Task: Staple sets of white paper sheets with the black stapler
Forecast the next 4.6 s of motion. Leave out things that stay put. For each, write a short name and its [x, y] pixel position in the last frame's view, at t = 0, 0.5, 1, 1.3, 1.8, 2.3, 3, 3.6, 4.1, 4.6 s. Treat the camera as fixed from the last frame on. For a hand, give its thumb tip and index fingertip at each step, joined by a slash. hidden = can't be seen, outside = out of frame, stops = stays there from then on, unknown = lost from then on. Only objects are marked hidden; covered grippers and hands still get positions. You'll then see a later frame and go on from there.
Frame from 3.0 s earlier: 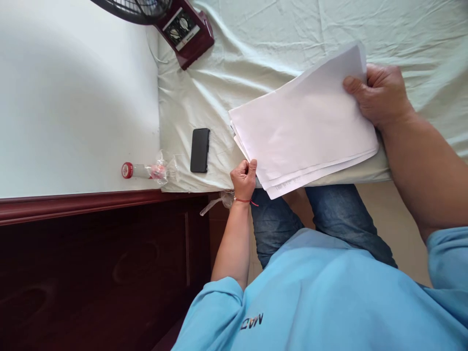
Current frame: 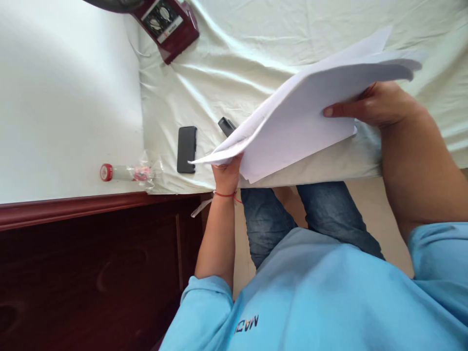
stack of white paper sheets: [300, 112] [313, 103] [308, 110] [301, 99] [299, 95] [290, 95] [307, 138] [314, 141] [312, 135] [313, 132]
left hand: [243, 149]/[237, 144] [244, 147]/[239, 143] [232, 146]/[238, 149] [229, 138]/[232, 137] [228, 136]/[228, 129] [236, 144]/[237, 141] [234, 155]/[223, 145] [244, 156]/[245, 156] [239, 148]/[240, 148] [238, 145]/[235, 140]
right hand: [322, 121]/[328, 99] [344, 100]/[348, 82] [345, 75]/[350, 94] [337, 93]/[333, 78] [321, 128]/[314, 97] [327, 105]/[320, 97] [325, 104]/[325, 111] [326, 97]/[326, 105] unknown

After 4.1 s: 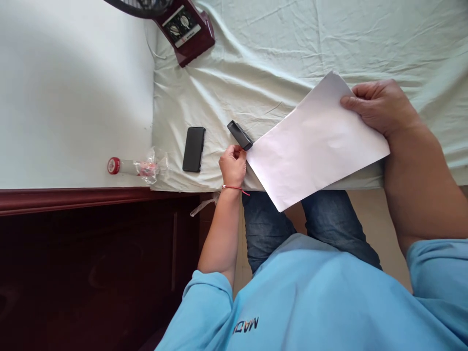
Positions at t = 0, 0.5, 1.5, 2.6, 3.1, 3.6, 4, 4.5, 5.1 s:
stack of white paper sheets: [317, 143] [318, 141] [322, 139] [307, 134] [300, 129] [297, 124] [296, 112] [297, 107] [298, 99]
black stapler: [240, 136] [240, 136] [236, 135] [212, 136] stops
left hand: [245, 151]/[245, 151] [244, 148]/[242, 143] [252, 145]/[254, 135] [255, 160]/[253, 161] [253, 158]/[250, 165] [254, 159]/[250, 168] [256, 160]/[250, 170] stops

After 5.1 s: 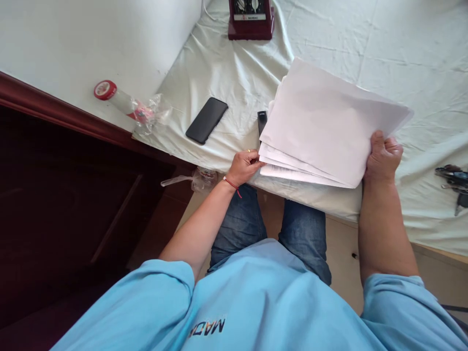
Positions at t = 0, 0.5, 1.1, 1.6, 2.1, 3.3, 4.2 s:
stack of white paper sheets: [325, 127] [325, 131] [323, 127] [322, 135] [320, 149] [346, 134] [332, 140]
left hand: [269, 161]/[258, 168] [265, 161]/[262, 165] [260, 156]/[256, 165] stops
right hand: [378, 130]/[369, 135] [378, 131]/[369, 135] [377, 132]/[368, 136] [371, 134]/[364, 136] [363, 138]/[360, 137] [394, 145]/[386, 148] [345, 162]/[354, 153]

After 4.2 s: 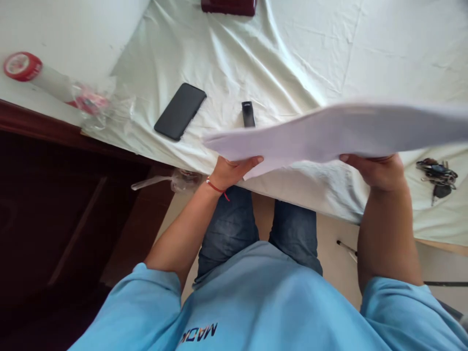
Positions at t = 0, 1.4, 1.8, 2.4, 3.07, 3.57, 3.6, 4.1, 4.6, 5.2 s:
stack of white paper sheets: [325, 137] [320, 162] [315, 176] [306, 188] [306, 186] [306, 187] [306, 187] [306, 186] [304, 181] [303, 173]
right hand: [337, 160]/[345, 150] [353, 170]/[352, 170] [352, 175]/[353, 176] [349, 182]/[349, 186] [344, 162]/[353, 173] [347, 158]/[348, 165] [346, 157]/[348, 163] [344, 154]/[348, 163] [343, 150]/[350, 158] [347, 145]/[348, 154]

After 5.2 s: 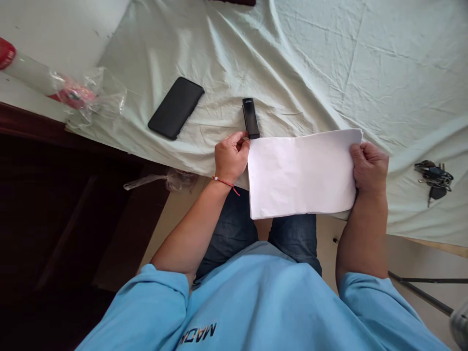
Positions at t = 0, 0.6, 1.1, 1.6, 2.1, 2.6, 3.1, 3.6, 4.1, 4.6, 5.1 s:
stack of white paper sheets: [303, 175] [305, 172] [307, 173] [309, 182] [317, 161] [312, 157] [313, 155] [318, 144] [320, 141] [322, 134] [320, 131]
left hand: [247, 142]/[252, 138] [247, 140]/[248, 124] [243, 141]/[257, 129] [247, 142]/[257, 126] [260, 144]/[255, 149] [259, 144]/[240, 159] [262, 149]/[244, 160] [267, 155]/[250, 160] [268, 156]/[248, 161] [265, 153]/[247, 163] [266, 156]/[254, 162]
right hand: [348, 146]/[348, 155] [355, 145]/[353, 152] [354, 145]/[353, 152] [362, 147]/[361, 154] [372, 141]/[370, 151] [367, 144]/[367, 148] [368, 143]/[365, 147] [375, 139]/[367, 143] [380, 133]/[376, 156] stops

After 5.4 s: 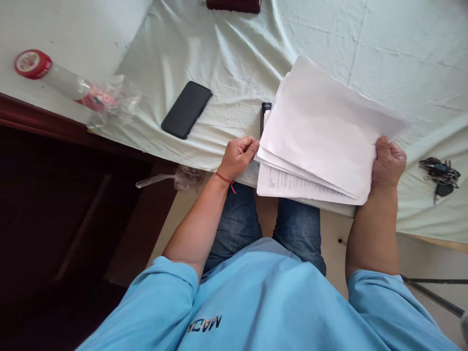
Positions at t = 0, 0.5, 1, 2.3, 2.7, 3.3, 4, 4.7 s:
stack of white paper sheets: [323, 135] [324, 136] [323, 135] [306, 157] [306, 157] [337, 110] [326, 120] [324, 129]
left hand: [266, 143]/[256, 156] [265, 154]/[258, 159] [268, 149]/[264, 137] [253, 132]/[249, 146] [253, 135]/[250, 150] [273, 95]/[267, 104] [269, 137]/[262, 131] [269, 151]/[263, 135]
right hand: [381, 130]/[378, 152] [381, 132]/[376, 150] [376, 136]/[374, 140] [355, 152]/[355, 143] [353, 153]/[354, 146] [379, 144]/[385, 136] [358, 155]/[374, 145] [341, 167]/[354, 154]

